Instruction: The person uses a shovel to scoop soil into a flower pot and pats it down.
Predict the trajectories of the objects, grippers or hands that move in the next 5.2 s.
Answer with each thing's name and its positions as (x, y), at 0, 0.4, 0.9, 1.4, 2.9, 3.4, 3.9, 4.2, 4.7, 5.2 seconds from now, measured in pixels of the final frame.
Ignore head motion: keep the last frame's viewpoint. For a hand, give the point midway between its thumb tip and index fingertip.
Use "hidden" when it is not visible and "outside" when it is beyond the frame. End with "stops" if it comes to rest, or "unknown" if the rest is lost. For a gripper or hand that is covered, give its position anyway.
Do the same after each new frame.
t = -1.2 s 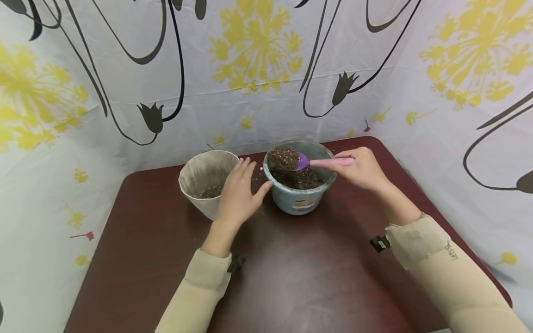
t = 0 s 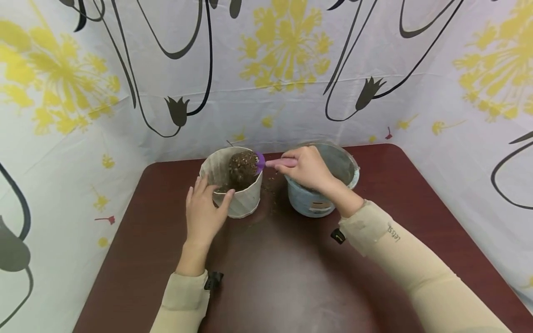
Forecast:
purple shovel with pink handle: (266, 164) (262, 164) (288, 156) (328, 161) (342, 165) (343, 176) (336, 177) (337, 174) (344, 174) (345, 174)
left hand: (230, 190) (230, 190) (242, 183) (275, 179) (305, 185) stops
right hand: (282, 166) (281, 170) (303, 158) (350, 163) (354, 167) (354, 175) (350, 172) (353, 171) (363, 175) (362, 175)

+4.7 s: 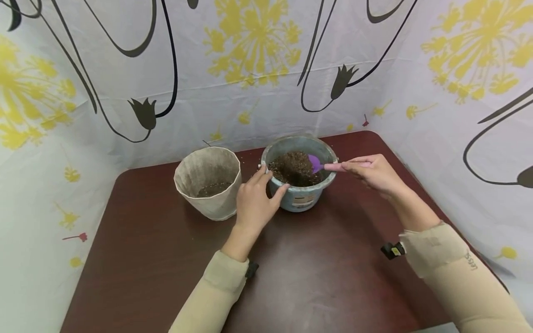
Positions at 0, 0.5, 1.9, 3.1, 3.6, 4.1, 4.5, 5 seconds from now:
purple shovel with pink handle: (323, 166) (323, 166) (261, 154) (243, 157) (293, 145) (310, 164) (311, 167) (320, 149)
left hand: (285, 179) (284, 179) (204, 191) (203, 190) (230, 180) (269, 176) (285, 183) (286, 183)
right hand: (342, 165) (341, 166) (276, 150) (262, 162) (311, 148) (326, 162) (331, 168) (336, 151)

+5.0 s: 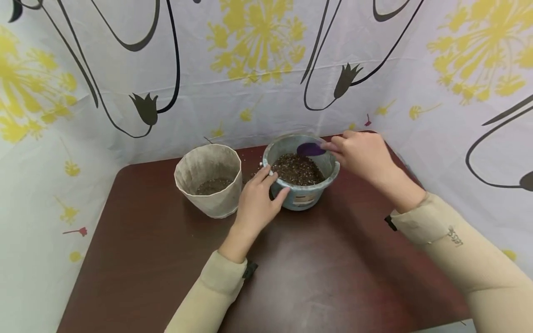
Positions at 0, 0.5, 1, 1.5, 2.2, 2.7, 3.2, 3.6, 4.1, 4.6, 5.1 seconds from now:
purple shovel with pink handle: (322, 148) (323, 164) (320, 170) (319, 171) (316, 168) (318, 166) (319, 163) (307, 158) (275, 156) (250, 160) (240, 161)
left hand: (288, 181) (288, 182) (289, 182) (289, 182) (287, 183) (288, 183) (281, 176) (261, 176) (224, 182) (207, 192) (207, 193)
right hand: (338, 150) (337, 165) (330, 167) (332, 167) (332, 167) (335, 166) (338, 163) (326, 159) (293, 154) (267, 161) (265, 168)

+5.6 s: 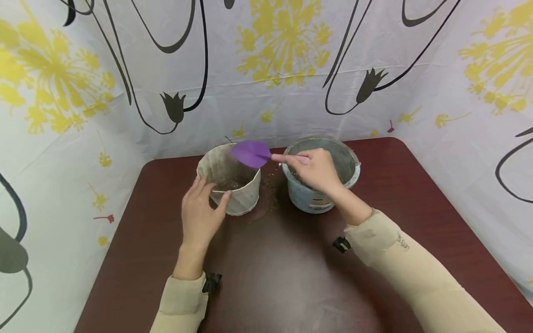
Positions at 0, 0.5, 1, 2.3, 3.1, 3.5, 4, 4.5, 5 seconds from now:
purple shovel with pink handle: (272, 156) (329, 156) (327, 171) (342, 167) (329, 173) (331, 171) (346, 164) stops
left hand: (227, 188) (267, 179) (304, 183) stops
right hand: (285, 159) (348, 161) (345, 173) (358, 169) (348, 173) (344, 170) (364, 166) (367, 169) (367, 170)

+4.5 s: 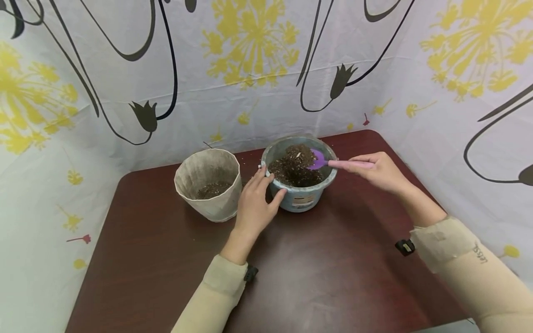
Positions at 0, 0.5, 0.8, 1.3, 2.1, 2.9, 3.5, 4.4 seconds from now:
purple shovel with pink handle: (327, 163) (327, 162) (322, 161) (304, 156) (257, 163) (237, 163) (251, 155) (303, 170)
left hand: (284, 183) (285, 183) (278, 182) (239, 181) (207, 194) (207, 194) (214, 187) (285, 187)
right hand: (345, 163) (345, 164) (339, 162) (320, 156) (269, 160) (255, 167) (268, 159) (318, 168)

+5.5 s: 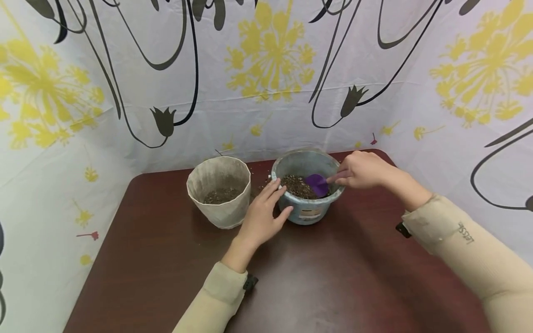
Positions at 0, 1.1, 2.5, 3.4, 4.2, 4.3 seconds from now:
purple shovel with pink handle: (327, 182) (321, 186) (329, 179) (320, 170) (252, 166) (250, 168)
left hand: (294, 197) (293, 197) (294, 196) (264, 188) (216, 198) (216, 198)
right hand: (338, 183) (332, 185) (348, 179) (336, 169) (270, 172) (271, 176)

